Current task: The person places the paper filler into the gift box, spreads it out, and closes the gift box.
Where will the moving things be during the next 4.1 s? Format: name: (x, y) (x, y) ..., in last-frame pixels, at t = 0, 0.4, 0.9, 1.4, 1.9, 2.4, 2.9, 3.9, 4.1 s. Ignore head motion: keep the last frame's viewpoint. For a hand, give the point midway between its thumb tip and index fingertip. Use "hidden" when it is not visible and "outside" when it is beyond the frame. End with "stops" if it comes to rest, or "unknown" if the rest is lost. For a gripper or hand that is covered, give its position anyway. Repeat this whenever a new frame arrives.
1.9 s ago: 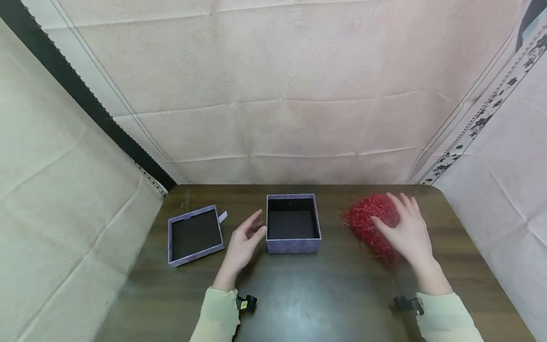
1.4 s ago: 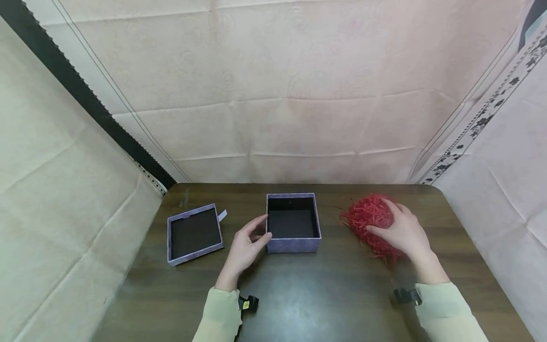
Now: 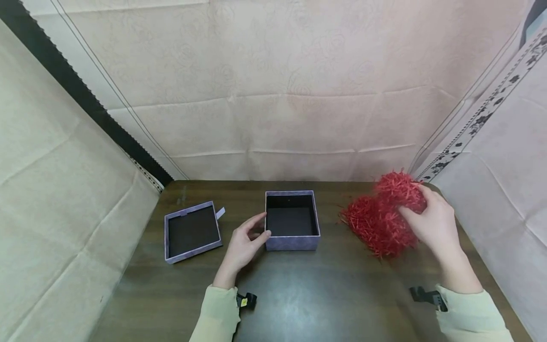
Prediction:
bunch of red shredded paper: (400, 194) (401, 185) (389, 172) (340, 180) (302, 183) (297, 198) (296, 206) (291, 214) (288, 215)
right hand: (406, 194) (407, 187) (394, 175) (347, 173) (310, 174) (303, 190) (300, 199) (293, 207) (290, 207)

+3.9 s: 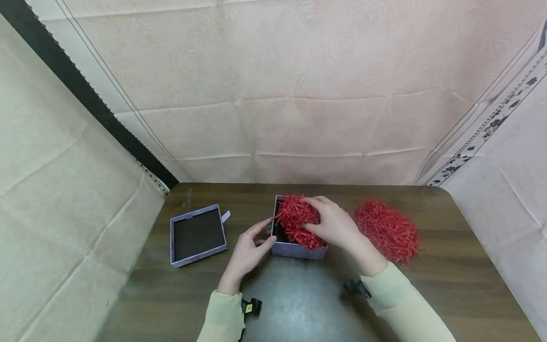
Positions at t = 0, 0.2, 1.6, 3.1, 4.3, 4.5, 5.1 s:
right hand: (299, 212) (297, 212) (288, 226) (304, 217) (365, 217) (369, 220) (367, 226)

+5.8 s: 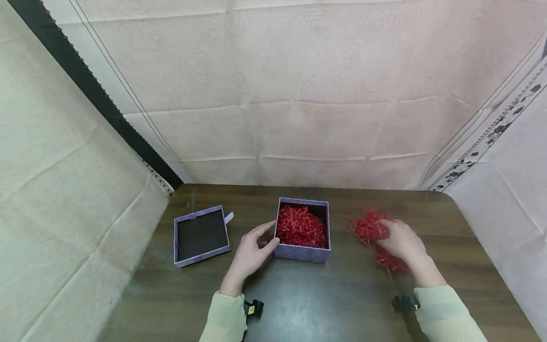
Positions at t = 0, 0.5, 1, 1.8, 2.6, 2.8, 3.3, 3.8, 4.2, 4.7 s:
bunch of red shredded paper: (382, 237) (382, 237) (379, 230) (371, 216) (344, 207) (329, 207) (311, 213) (300, 224) (297, 227) (303, 225)
right hand: (375, 233) (379, 228) (374, 221) (366, 210) (342, 204) (327, 205) (309, 210) (296, 221) (288, 226) (305, 228)

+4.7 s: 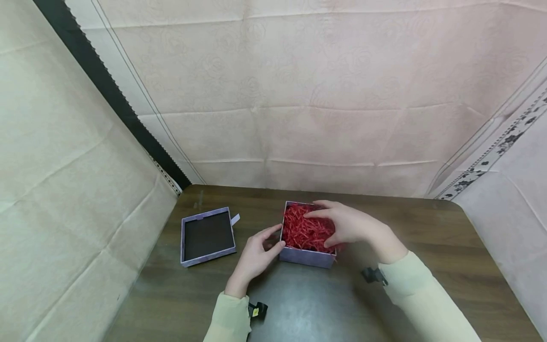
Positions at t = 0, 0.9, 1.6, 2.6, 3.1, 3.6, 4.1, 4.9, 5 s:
bunch of red shredded paper: (309, 229) (302, 230) (308, 228) (303, 227) (300, 227) (305, 226) (305, 226) (299, 221) (299, 221)
right hand: (311, 231) (303, 230) (320, 229) (311, 226) (309, 231) (317, 233) (325, 240) (293, 246) (296, 246)

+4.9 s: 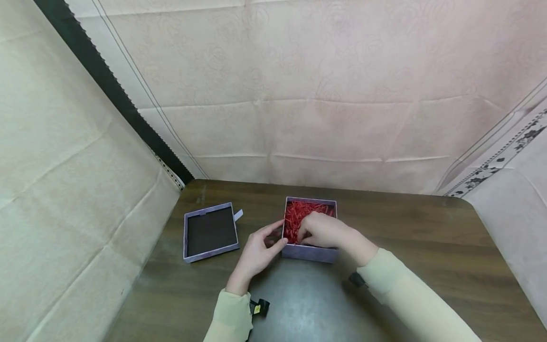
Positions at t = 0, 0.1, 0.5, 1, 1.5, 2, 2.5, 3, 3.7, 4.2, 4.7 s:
purple gift box base: (310, 231) (310, 231) (311, 232) (312, 232) (314, 232) (315, 232) (313, 240) (311, 243) (318, 246) (343, 265) (343, 265)
bunch of red shredded paper: (303, 219) (303, 219) (303, 218) (304, 230) (302, 228) (307, 228) (303, 223) (300, 227) (311, 233) (338, 250) (338, 250)
left hand: (284, 230) (284, 230) (284, 231) (284, 231) (284, 231) (284, 230) (285, 231) (284, 231) (282, 230) (221, 221) (183, 232)
right hand: (297, 244) (300, 244) (302, 243) (288, 221) (295, 229) (297, 219) (297, 246) (305, 239) (313, 228) (329, 215) (334, 217)

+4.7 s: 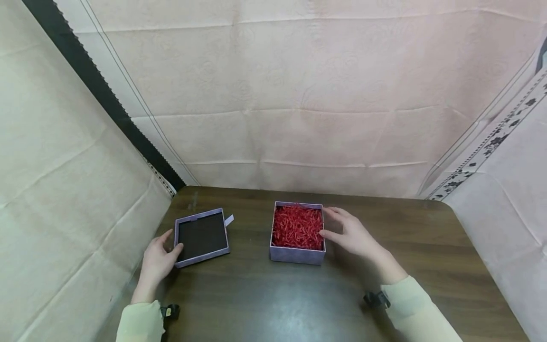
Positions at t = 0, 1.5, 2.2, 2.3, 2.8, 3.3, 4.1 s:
purple gift box lid with ribbon bow: (202, 237) (267, 232) (288, 216) (293, 214) (300, 218) (302, 223) hidden
left hand: (174, 237) (237, 220) (255, 222) (258, 221) (268, 223) (272, 226) unknown
right hand: (320, 219) (303, 222) (312, 230) (312, 230) (319, 230) (326, 226) unknown

